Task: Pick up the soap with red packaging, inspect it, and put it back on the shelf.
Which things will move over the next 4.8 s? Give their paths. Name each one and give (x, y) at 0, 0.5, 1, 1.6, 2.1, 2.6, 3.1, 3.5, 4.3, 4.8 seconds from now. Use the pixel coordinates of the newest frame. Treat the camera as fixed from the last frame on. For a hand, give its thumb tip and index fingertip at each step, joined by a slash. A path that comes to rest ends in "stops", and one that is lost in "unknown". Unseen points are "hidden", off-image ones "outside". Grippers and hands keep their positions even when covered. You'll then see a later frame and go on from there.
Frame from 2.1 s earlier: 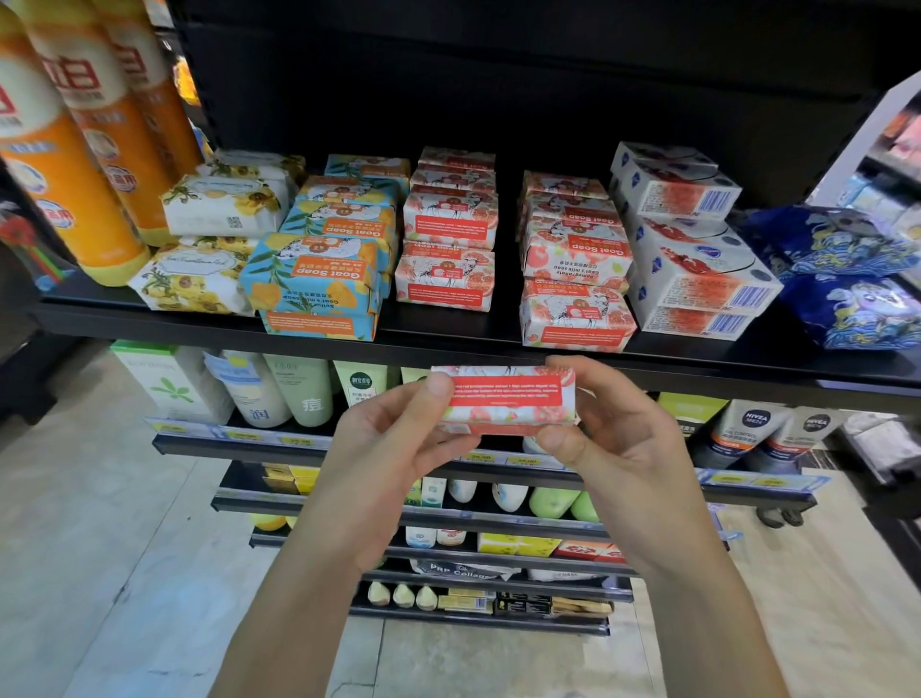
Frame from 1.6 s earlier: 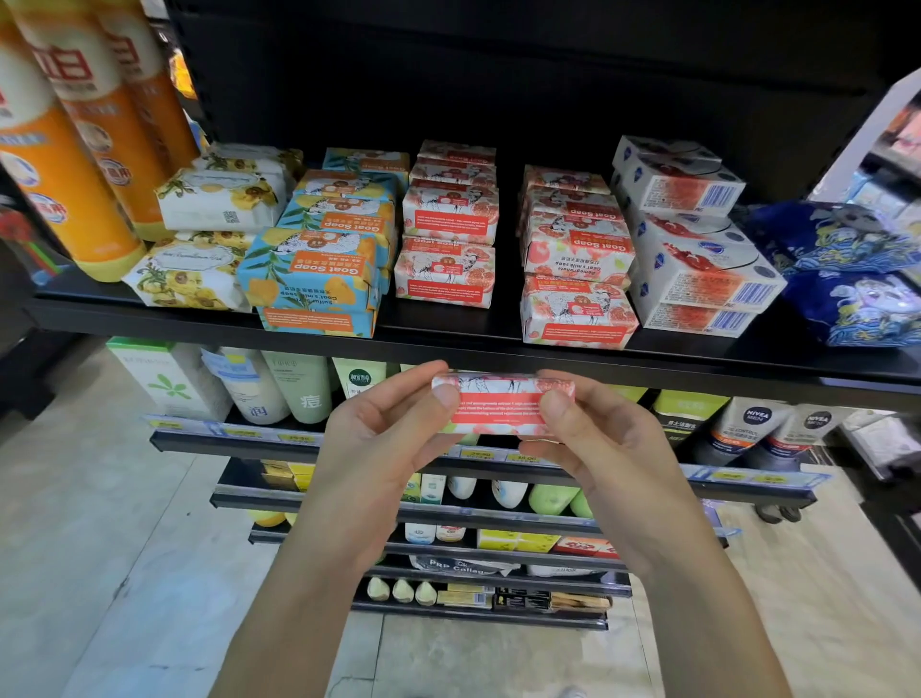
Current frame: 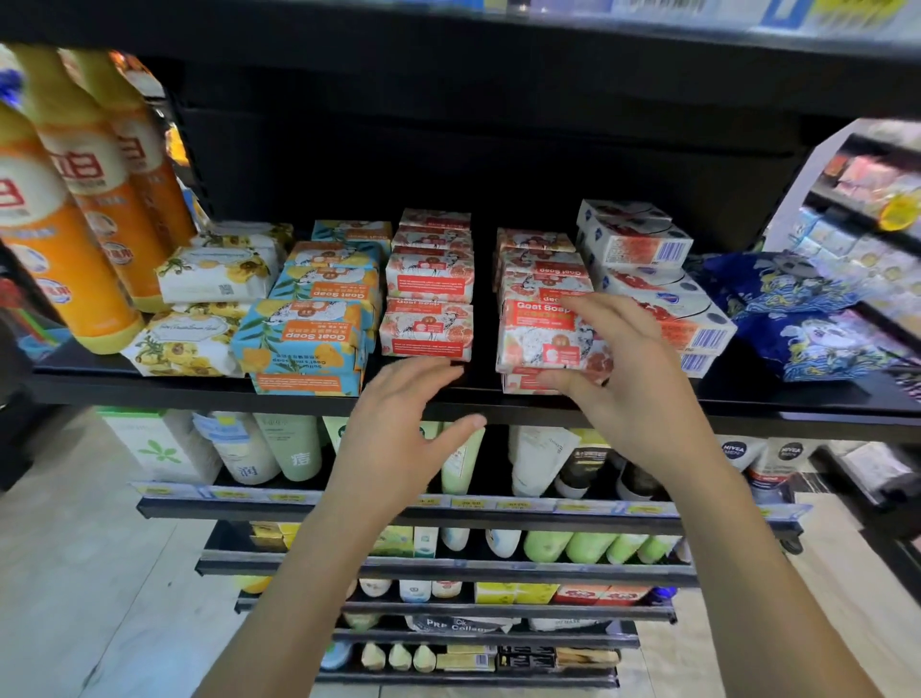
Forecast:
red and white Goat Soap bar: (430, 275) (430, 275) (430, 273) (467, 301) (465, 425) (479, 450) (480, 450) (481, 446) (474, 455) (461, 452)
left hand: (478, 417)/(460, 367) (457, 418)/(446, 379) (461, 424)/(450, 380) (455, 403)/(425, 341) (422, 436)/(433, 416) (440, 454)/(438, 424) (425, 441)/(447, 442) (423, 447)/(438, 431) (412, 447)/(419, 413) (418, 457)/(430, 427)
right hand: (543, 377)/(562, 297) (513, 328)/(533, 260) (445, 305)/(464, 248) (495, 350)/(515, 270) (490, 475)/(510, 368) (506, 459)/(513, 411) (517, 487)/(523, 416) (526, 457)/(511, 415) (507, 489)/(520, 410) (498, 483)/(514, 395)

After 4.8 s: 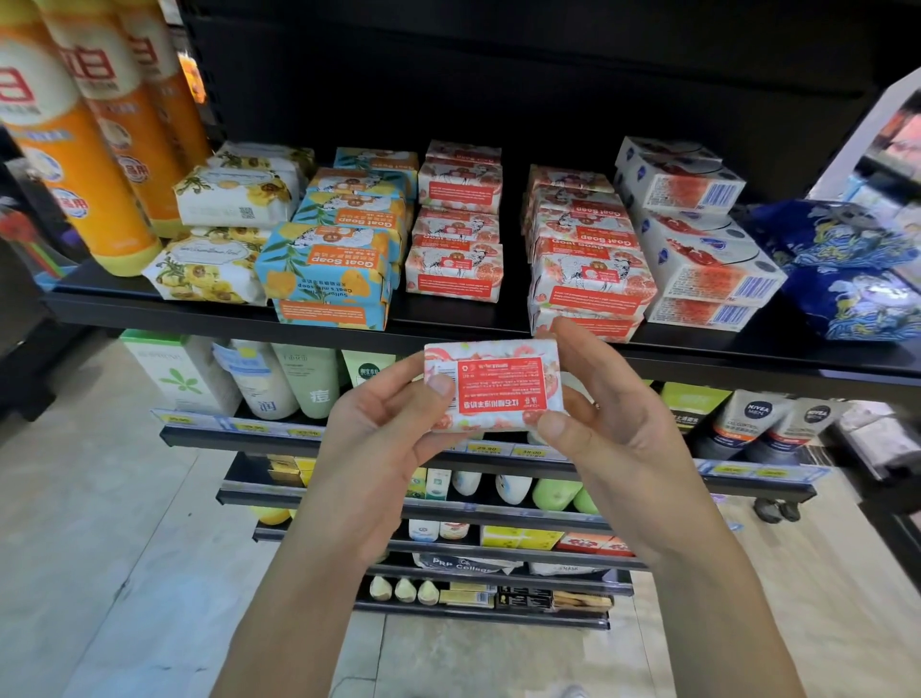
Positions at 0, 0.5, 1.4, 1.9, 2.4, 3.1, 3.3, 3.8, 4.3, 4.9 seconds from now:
red and white Goat Soap bar: (492, 386) (497, 397) (500, 385) (500, 388) (503, 386) (510, 370) (531, 351) (601, 176) (578, 185) hidden
left hand: (447, 388)/(458, 363) (454, 404)/(447, 351) (449, 377)/(461, 376) (451, 389)/(450, 363) (452, 376)/(444, 345) (462, 384)/(457, 346) (488, 357)/(468, 318) (487, 363)/(478, 325) (479, 355)/(473, 320) (481, 350)/(475, 320)
right hand: (530, 418)/(548, 332) (544, 397)/(530, 366) (536, 401)/(536, 345) (540, 385)/(522, 377) (544, 424)/(552, 355) (510, 423)/(550, 311) (519, 402)/(553, 302) (586, 209)/(625, 139) (572, 199)/(599, 151) (479, 217)/(485, 157)

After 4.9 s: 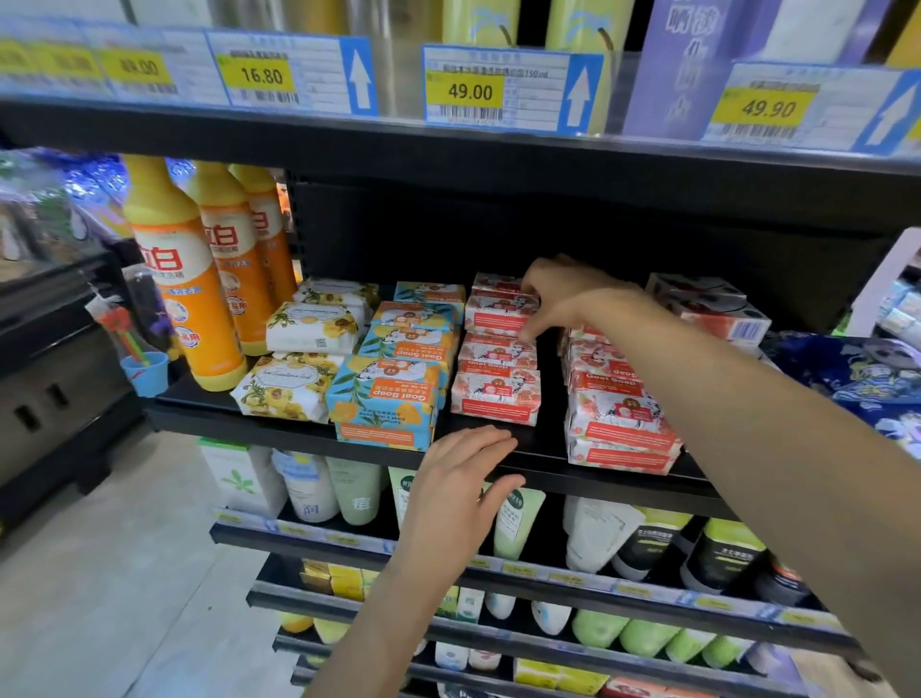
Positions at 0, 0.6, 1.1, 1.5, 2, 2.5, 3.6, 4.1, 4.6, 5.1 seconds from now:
red and white Goat Soap bar: (502, 312) (499, 311) (542, 341) (555, 462) (542, 493) (554, 505) (548, 518) (559, 519) (549, 514) (549, 514)
left hand: (521, 476)/(515, 442) (520, 476)/(513, 442) (525, 472)/(517, 420) (507, 460)/(507, 437) (494, 502)/(499, 463) (502, 517)/(508, 467) (493, 519)/(495, 478) (497, 506)/(491, 468) (496, 527)/(506, 495) (501, 528)/(496, 477)
right hand: (519, 346)/(525, 293) (517, 338)/(523, 290) (556, 382)/(575, 306) (568, 511)/(584, 419) (581, 520)/(582, 454) (590, 535)/(599, 473) (598, 526)/(569, 504) (588, 560)/(594, 476) (574, 558)/(592, 462) (590, 530)/(583, 477)

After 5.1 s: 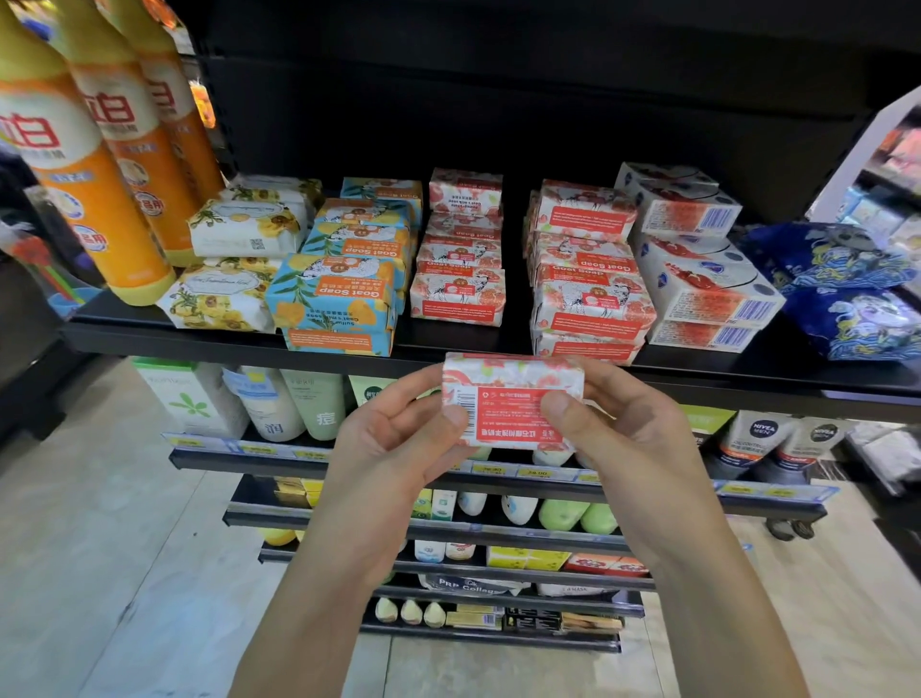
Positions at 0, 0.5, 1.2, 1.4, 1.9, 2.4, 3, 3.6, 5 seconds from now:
red and white Goat Soap bar: (512, 402) (515, 393) (506, 402) (514, 405) (518, 405) (507, 404) (577, 303) (594, 231) (592, 238)
left hand: (464, 418)/(459, 373) (451, 370)/(480, 393) (449, 400)/(459, 383) (455, 402)/(460, 380) (458, 368)/(468, 378) (466, 407)/(455, 365) (501, 324)/(496, 298) (494, 388)/(490, 343) (468, 341)/(473, 295)
right hand: (554, 413)/(548, 365) (552, 422)/(560, 362) (546, 405)/(547, 359) (548, 411)/(531, 391) (535, 457)/(555, 369) (533, 438)/(563, 342) (565, 352)/(593, 254) (583, 251)/(618, 185) (618, 394)/(640, 357)

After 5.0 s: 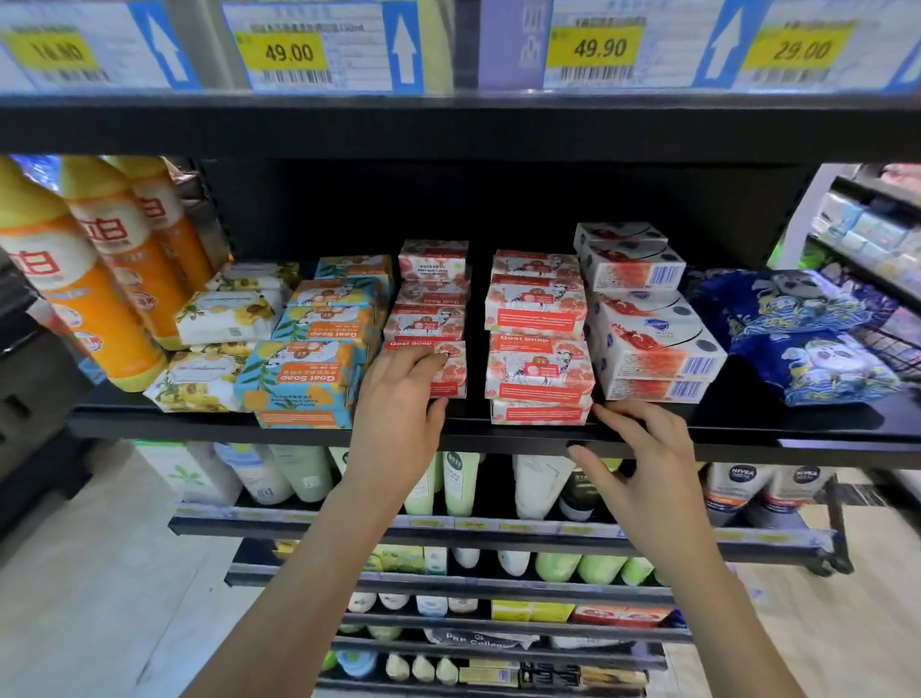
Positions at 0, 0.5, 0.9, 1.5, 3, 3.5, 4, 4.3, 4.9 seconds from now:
red and white Goat Soap bar: (427, 368) (442, 397) (439, 435) (518, 518) (525, 531) (529, 546) (526, 560) (513, 556) (515, 558)
left hand: (432, 406)/(434, 362) (457, 425)/(423, 368) (455, 464)/(415, 395) (542, 561)/(497, 444) (485, 519)/(487, 507) (483, 539)/(488, 512) (461, 531)/(490, 522) (468, 546)/(477, 516) (473, 557)/(469, 499)
right hand: (578, 451)/(600, 412) (579, 451)/(600, 410) (588, 449)/(598, 412) (557, 506)/(547, 468) (551, 532)/(553, 476) (568, 530)/(536, 511) (554, 581)/(553, 490) (545, 587)/(544, 487) (559, 550)/(536, 516)

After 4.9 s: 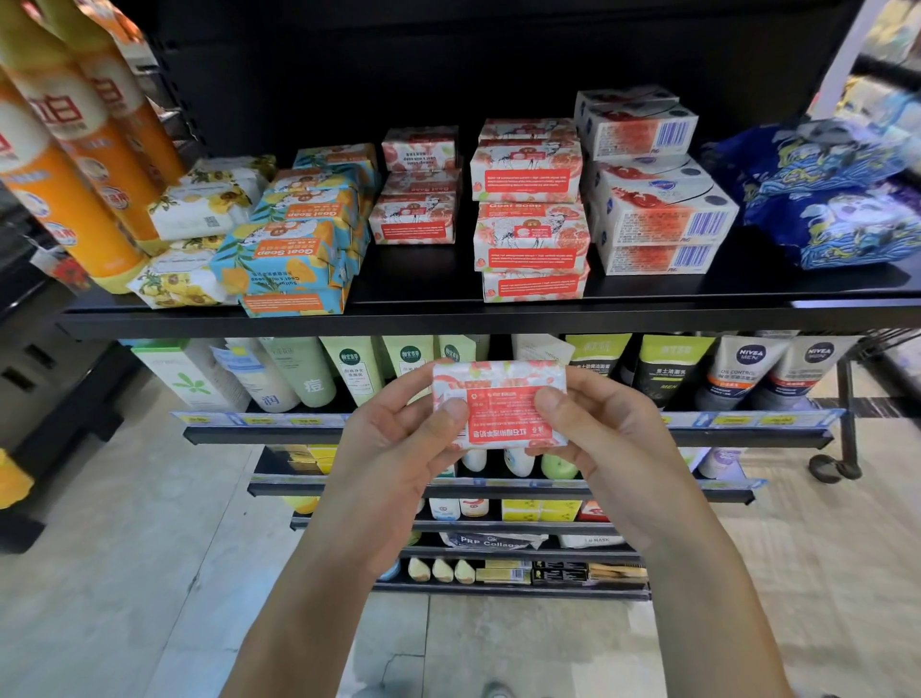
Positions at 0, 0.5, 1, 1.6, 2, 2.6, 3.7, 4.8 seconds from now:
red and white Goat Soap bar: (499, 403) (503, 400) (497, 397) (497, 406) (494, 401) (508, 380) (524, 210) (528, 216)
left hand: (459, 411)/(458, 368) (441, 374)/(472, 388) (448, 395)/(460, 381) (465, 411)/(457, 358) (449, 405)/(451, 370) (508, 424)/(465, 329) (518, 220)/(471, 162) (421, 249)/(421, 203)
right hand: (547, 399)/(526, 378) (540, 422)/(537, 365) (552, 390)/(529, 366) (525, 420)/(524, 372) (526, 444)/(527, 358) (549, 372)/(541, 342) (584, 333)/(627, 290) (585, 330)/(626, 289)

